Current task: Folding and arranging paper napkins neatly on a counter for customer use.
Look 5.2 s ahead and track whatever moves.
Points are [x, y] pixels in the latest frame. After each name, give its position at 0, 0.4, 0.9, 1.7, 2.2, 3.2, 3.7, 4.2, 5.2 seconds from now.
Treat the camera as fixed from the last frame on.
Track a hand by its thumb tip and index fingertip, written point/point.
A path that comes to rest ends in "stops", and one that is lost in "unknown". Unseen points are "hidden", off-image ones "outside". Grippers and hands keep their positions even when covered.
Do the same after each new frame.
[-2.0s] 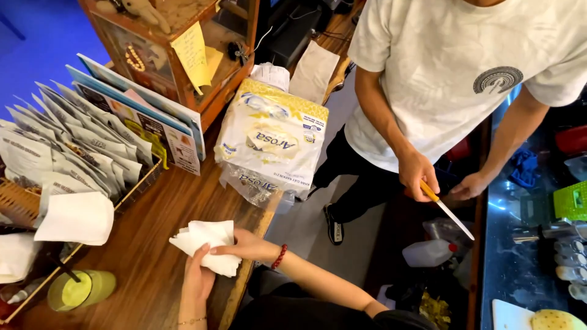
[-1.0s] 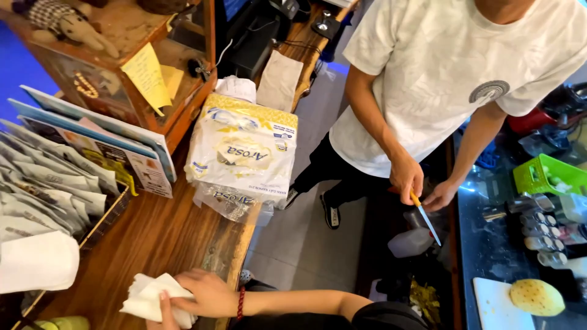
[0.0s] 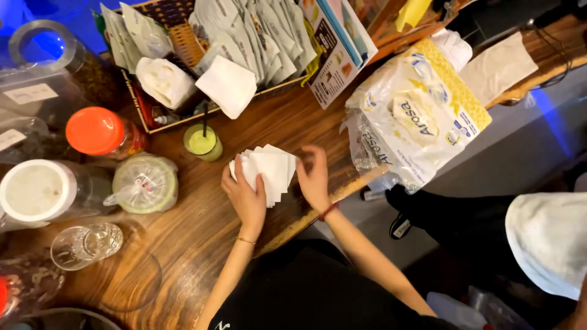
fanned white paper napkins: [266, 171] [263, 178] [265, 176] [263, 178] [257, 188] [248, 196] [244, 202] [246, 201] [252, 200]
stack of square white napkins: [227, 86] [232, 87] [286, 115] [284, 120] [289, 115] [286, 122] stops
left hand: [260, 176]/[238, 156] [261, 179]/[238, 158] [258, 179]/[249, 167] [257, 181]/[248, 169] [249, 193]/[240, 178] [243, 205]/[232, 187] [234, 208]/[224, 191] [237, 208]/[229, 193] [249, 208]/[232, 190]
right hand: [299, 160]/[305, 149] [234, 97]/[233, 104] [304, 115]/[303, 104] [291, 124]/[307, 107] [308, 109]/[311, 100] [261, 201]/[265, 193] [251, 210]/[252, 203] [251, 207]/[253, 204] [258, 204]/[259, 201]

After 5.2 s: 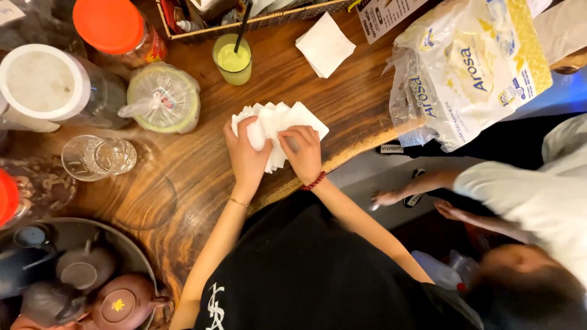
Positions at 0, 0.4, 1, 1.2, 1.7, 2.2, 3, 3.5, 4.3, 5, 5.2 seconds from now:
fanned white paper napkins: [273, 132] [275, 131] [279, 131] [278, 133] [279, 127] [289, 133] [284, 134] [283, 132] stops
folded white paper napkin: hidden hidden hidden hidden hidden hidden [362, 76] [333, 116] [329, 121] stops
left hand: [269, 141]/[254, 117] [270, 141]/[255, 117] [274, 138]/[254, 117] [275, 138]/[255, 118] [273, 136]/[272, 114] [273, 143]/[284, 136] [273, 144]/[283, 136] [275, 142]/[286, 135] [277, 142]/[287, 132] [298, 133]/[284, 133] [294, 133]/[284, 134]
right hand: [279, 138]/[281, 134] [279, 142]/[281, 137] [338, 123]/[341, 123] [291, 139]/[292, 135] [286, 141]/[288, 133] [325, 80]/[334, 54] [400, 66]/[386, 68] [336, 117]/[350, 110] [303, 139]/[315, 127] [310, 132]/[313, 131] [322, 130]/[323, 128]

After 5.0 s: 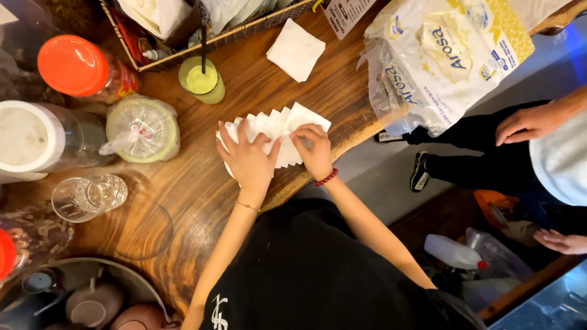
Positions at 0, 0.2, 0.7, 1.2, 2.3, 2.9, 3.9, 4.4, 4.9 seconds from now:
folded white paper napkin: [308, 123] [309, 122] [312, 122] [311, 119] [336, 110] [339, 104] [336, 90] [336, 58] [336, 58]
folded white paper napkin: hidden hidden hidden hidden hidden hidden [316, 127] [318, 124] [336, 110]
left hand: [278, 140]/[265, 142] [275, 141]/[265, 143] [271, 141]/[261, 142] [279, 136]/[257, 138] [277, 136]/[255, 131] stops
right hand: [292, 136]/[295, 135] [304, 132]/[304, 130] [293, 139]/[296, 137] [301, 130]/[302, 130] [354, 115]/[356, 116] [365, 114]/[365, 113] [358, 92]/[356, 90] [327, 134]/[341, 127] [325, 135]/[328, 132]

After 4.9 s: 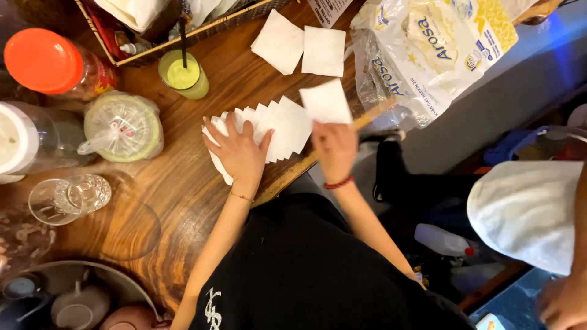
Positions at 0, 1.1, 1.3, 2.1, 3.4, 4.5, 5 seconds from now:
fanned white paper napkins: [259, 134] [258, 133] [260, 134] [261, 134] [262, 130] [266, 130] [270, 129]
folded white paper napkin: [324, 51] [324, 51] [324, 51] [324, 51] [309, 109] [314, 111] [326, 112]
folded white paper napkin: [326, 104] [301, 128] [312, 122] hidden hidden hidden hidden
right hand: [315, 129]/[317, 126] [308, 128]/[324, 121] [317, 118]/[326, 114] [317, 101]/[323, 91] [289, 128]/[293, 128] [319, 122]/[317, 120] [302, 126]/[305, 126]

